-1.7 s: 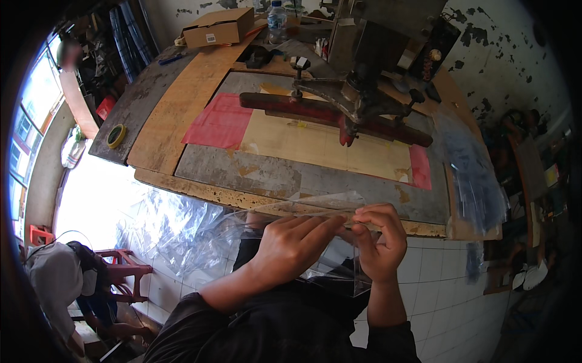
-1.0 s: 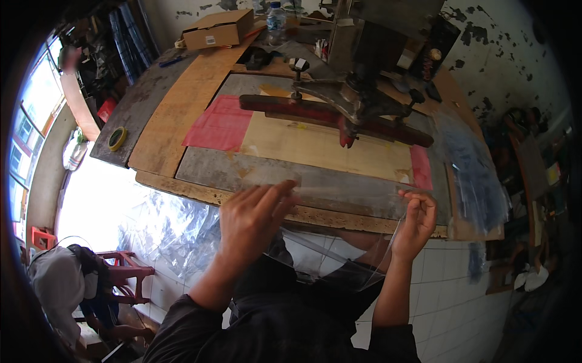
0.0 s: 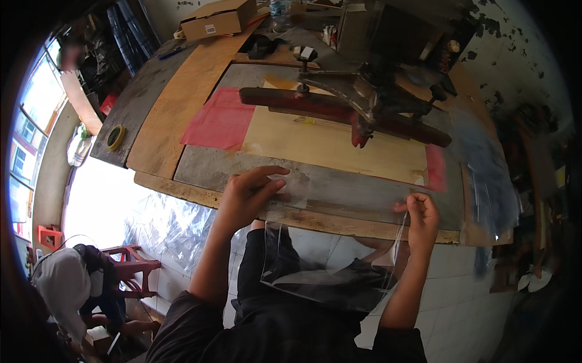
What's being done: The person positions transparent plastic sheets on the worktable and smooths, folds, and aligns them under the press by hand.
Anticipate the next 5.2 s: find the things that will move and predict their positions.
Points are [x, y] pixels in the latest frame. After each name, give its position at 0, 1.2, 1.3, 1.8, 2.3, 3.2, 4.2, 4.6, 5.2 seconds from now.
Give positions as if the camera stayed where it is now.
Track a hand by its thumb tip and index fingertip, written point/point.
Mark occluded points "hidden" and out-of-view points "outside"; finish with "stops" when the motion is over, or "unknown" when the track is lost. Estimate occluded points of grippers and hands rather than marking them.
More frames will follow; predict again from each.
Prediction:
left hand: [279, 185]/[283, 175] [283, 194]/[285, 182] [286, 192]/[283, 184] [282, 190]/[284, 190] [281, 192]/[285, 189] [280, 188]/[285, 189] [273, 181]/[279, 187] [274, 181]/[278, 189] [265, 207]/[269, 207]
right hand: [411, 196]/[407, 198] [414, 202]/[416, 198] [414, 202]/[416, 198] [414, 201]/[414, 198] [412, 203]/[412, 201] [413, 202]/[414, 200] [413, 202]/[410, 199] [415, 202]/[411, 200] [405, 230]/[406, 228]

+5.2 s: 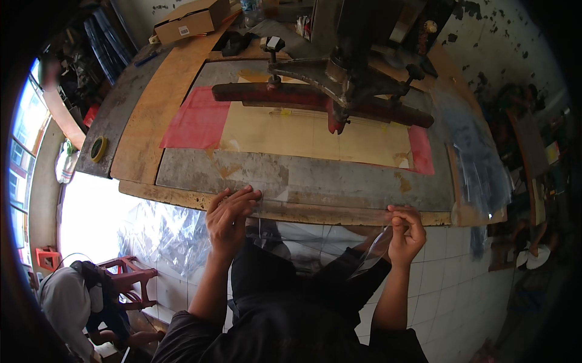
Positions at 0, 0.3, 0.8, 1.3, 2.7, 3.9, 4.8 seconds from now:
clear plastic bag: [318, 233] [315, 226] [315, 217] [315, 214] [321, 212] stops
left hand: [247, 203]/[251, 203] [246, 205]/[250, 207] [250, 206]/[249, 208] [247, 207]/[246, 210] [256, 157]/[252, 148] [261, 172]/[255, 149] [261, 170]/[257, 152]
right hand: [393, 216]/[394, 214] [393, 220]/[394, 216] [390, 224]/[392, 219] [390, 226]/[392, 223] [397, 168]/[394, 173] stops

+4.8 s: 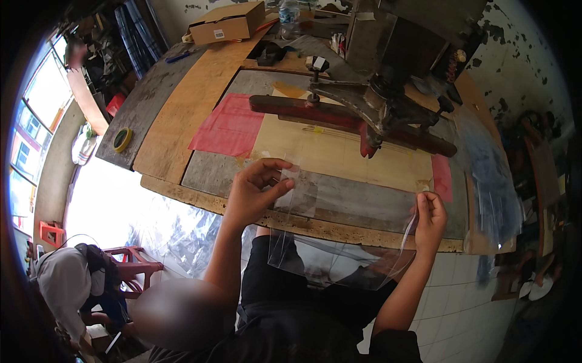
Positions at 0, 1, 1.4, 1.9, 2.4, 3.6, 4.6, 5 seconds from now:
clear plastic bag: [344, 232] [344, 231] [343, 231] [343, 230] [350, 228] [352, 209] [354, 205] [354, 203]
left hand: [291, 183]/[288, 165] [290, 178]/[286, 154] [288, 178]/[286, 162] [287, 176]/[284, 162] [295, 162]/[290, 155] [298, 150]/[304, 143] stops
right hand: [421, 194]/[418, 196] [421, 195]/[418, 197] [422, 195]/[417, 196] [420, 195]/[416, 197] [416, 175]/[419, 177] [414, 174]/[410, 165] [415, 169]/[412, 160] [415, 168]/[412, 159]

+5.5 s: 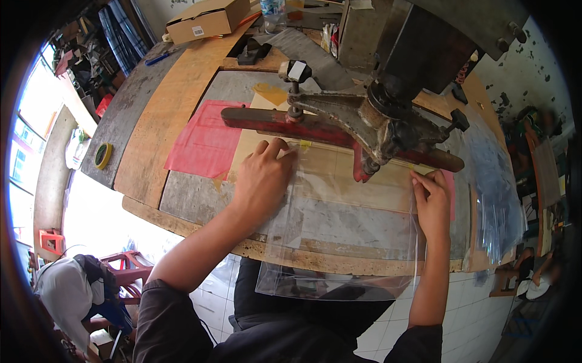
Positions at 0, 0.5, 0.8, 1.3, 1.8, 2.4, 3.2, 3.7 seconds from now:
clear plastic bag: [346, 223] [347, 224] [346, 224] [345, 224] [349, 219] [352, 207] [351, 214] [350, 213]
left hand: [290, 164]/[295, 156] [290, 165]/[296, 157] [288, 164]/[293, 156] [289, 164]/[292, 156] [287, 163]/[292, 153] [289, 181]/[287, 159] [282, 203]/[280, 183] [279, 203]/[278, 183]
right hand: [416, 182]/[413, 171] [417, 182]/[414, 171] [415, 181]/[412, 171] [415, 183]/[413, 173] [416, 180]/[414, 173] [415, 176]/[414, 168] [428, 211]/[426, 203] [428, 213]/[427, 205]

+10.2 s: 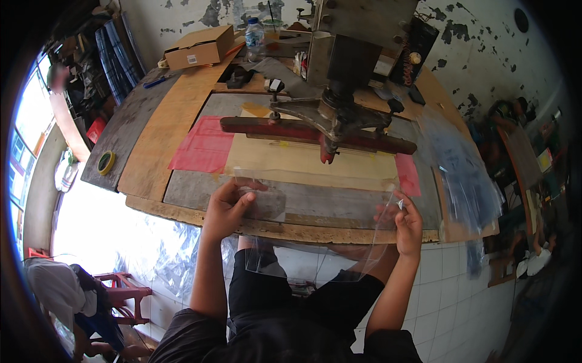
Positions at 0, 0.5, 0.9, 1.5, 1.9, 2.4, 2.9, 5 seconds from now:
clear plastic bag: [316, 222] [317, 256] [318, 272] [323, 268] [325, 265] [308, 249] [309, 226] [383, 234]
left hand: [255, 195]/[255, 189] [171, 245]/[218, 221] [306, 319]/[308, 277] [311, 284]/[302, 276] [307, 280]/[301, 276] [234, 231]/[233, 233] [209, 221]/[217, 213] [336, 213]/[335, 187]
right hand: [399, 216]/[394, 190] [388, 254]/[402, 214] [330, 286]/[327, 260] [346, 267]/[351, 260] [350, 267]/[357, 258] [309, 346]/[307, 333] [341, 284]/[348, 277] [354, 224]/[354, 197]

